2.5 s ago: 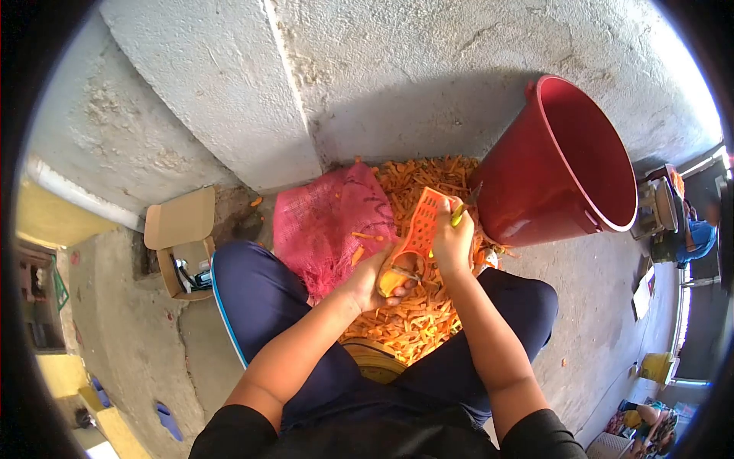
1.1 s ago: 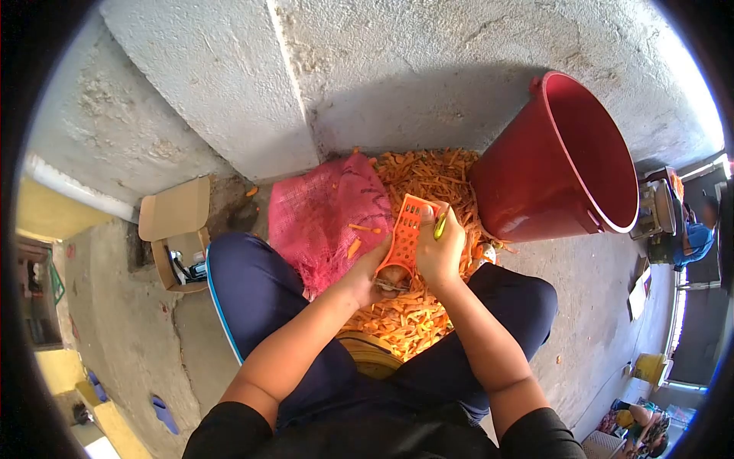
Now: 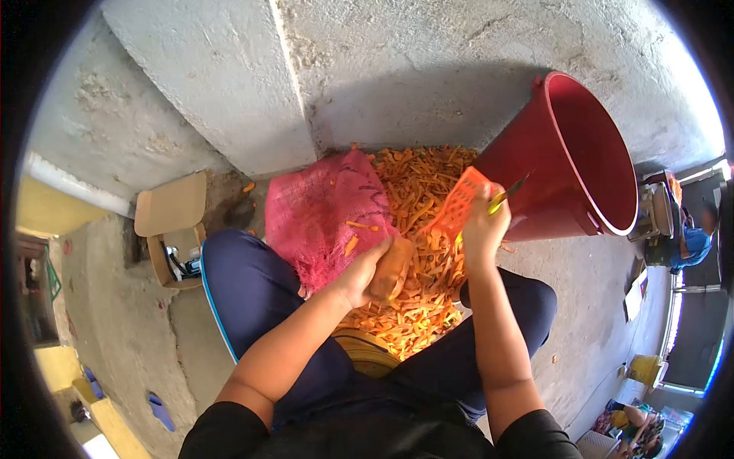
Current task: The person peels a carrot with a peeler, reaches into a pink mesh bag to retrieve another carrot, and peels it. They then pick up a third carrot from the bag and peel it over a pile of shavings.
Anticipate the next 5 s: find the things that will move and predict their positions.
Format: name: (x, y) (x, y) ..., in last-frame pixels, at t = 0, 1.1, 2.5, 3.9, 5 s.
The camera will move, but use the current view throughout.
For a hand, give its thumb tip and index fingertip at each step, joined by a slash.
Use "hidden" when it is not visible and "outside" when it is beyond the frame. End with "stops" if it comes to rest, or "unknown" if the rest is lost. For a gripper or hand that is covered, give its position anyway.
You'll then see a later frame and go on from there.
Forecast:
orange plastic peeler: (455, 209) (405, 244) (415, 236) (454, 201) (397, 245)
small knife with green handle: (503, 197) (443, 231) (453, 220) (490, 195) (439, 232)
left hand: (385, 236)/(408, 255) (381, 238)/(406, 243) (385, 230)/(404, 234) (390, 247)/(410, 258) (382, 232)/(405, 235)
right hand: (485, 184)/(477, 191) (428, 212)/(425, 217) (437, 202)/(431, 209) (480, 180)/(477, 188) (421, 210)/(420, 220)

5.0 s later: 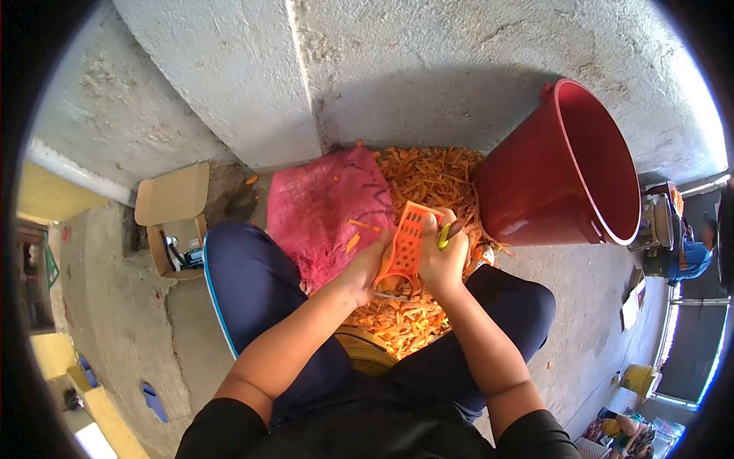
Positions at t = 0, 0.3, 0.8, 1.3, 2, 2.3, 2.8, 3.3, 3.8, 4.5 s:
carrot: (390, 273) (400, 265) (393, 270) (392, 268) (389, 258) (379, 262) (386, 244) (381, 236) (386, 241) (388, 246)
orange plastic peeler: (406, 246) (457, 204) (421, 230) (444, 206) (450, 217) (433, 260) (418, 284) stops
small knife with green handle: (446, 234) (492, 200) (462, 215) (491, 195) (477, 201) (445, 234) (422, 247) (409, 246) (400, 249) (412, 237)
left hand: (388, 231)/(410, 235) (394, 240)/(415, 255) (390, 234)/(412, 240) (381, 232)/(407, 245) (408, 268)/(400, 239) (391, 253)/(391, 244) (401, 258)/(392, 229) (390, 259)/(381, 232) (389, 261)/(379, 241) (389, 264)/(382, 243)
right hand: (430, 211)/(427, 221) (482, 184)/(477, 189) (443, 198)/(439, 205) (471, 185)/(465, 193) (462, 189)/(461, 199) (431, 230)/(439, 233) (422, 255)/(428, 253) (413, 253)/(422, 249) (410, 254)/(417, 251) (411, 242)/(417, 243)

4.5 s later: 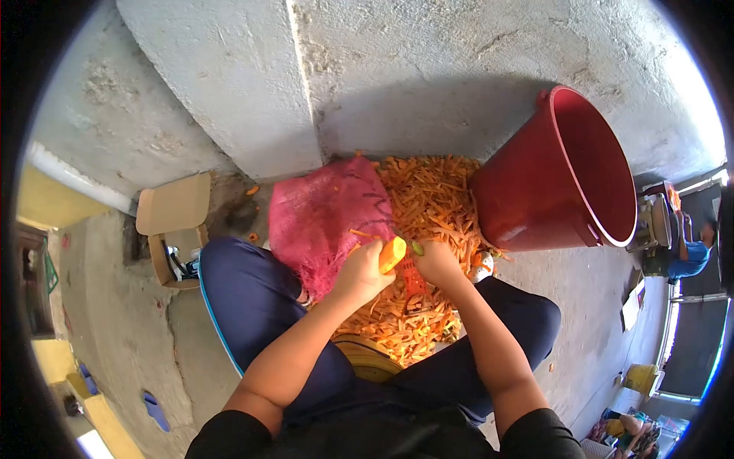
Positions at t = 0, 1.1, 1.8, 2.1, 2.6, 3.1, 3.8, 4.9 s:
carrot: (391, 255) (397, 255) (386, 245) (392, 249) (412, 281) (511, 257) hidden hidden
orange plastic peeler: (414, 282) (414, 282) (414, 282) (414, 282) (414, 282) (438, 322) (494, 267) (416, 126)
small knife with green handle: (414, 246) (433, 239) (407, 254) (411, 253) hidden hidden (442, 256) (415, 221)
left hand: (392, 272)/(385, 251) (396, 273)/(391, 244) (390, 262)/(385, 241) (392, 265)/(386, 248) (410, 299)/(416, 274) (490, 258)/(510, 234) (341, 275)/(339, 273) (325, 215)/(336, 226)
right hand: (413, 250)/(418, 251) (418, 240)/(415, 245) (408, 262)/(413, 258) (406, 258)/(411, 256) (395, 289)/(392, 279) (408, 284)/(404, 275) (455, 265)/(460, 265) (428, 224)/(432, 223)

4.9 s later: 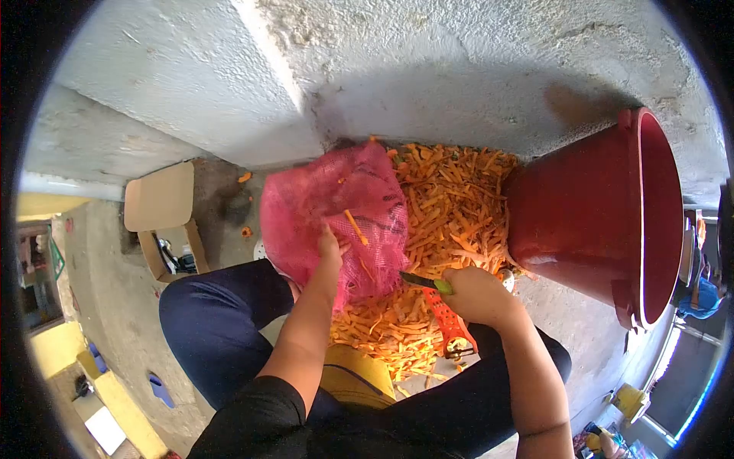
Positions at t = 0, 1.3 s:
orange plastic peeler: (450, 322) (439, 259)
left hand: (323, 220)/(338, 231) (339, 238)/(338, 237)

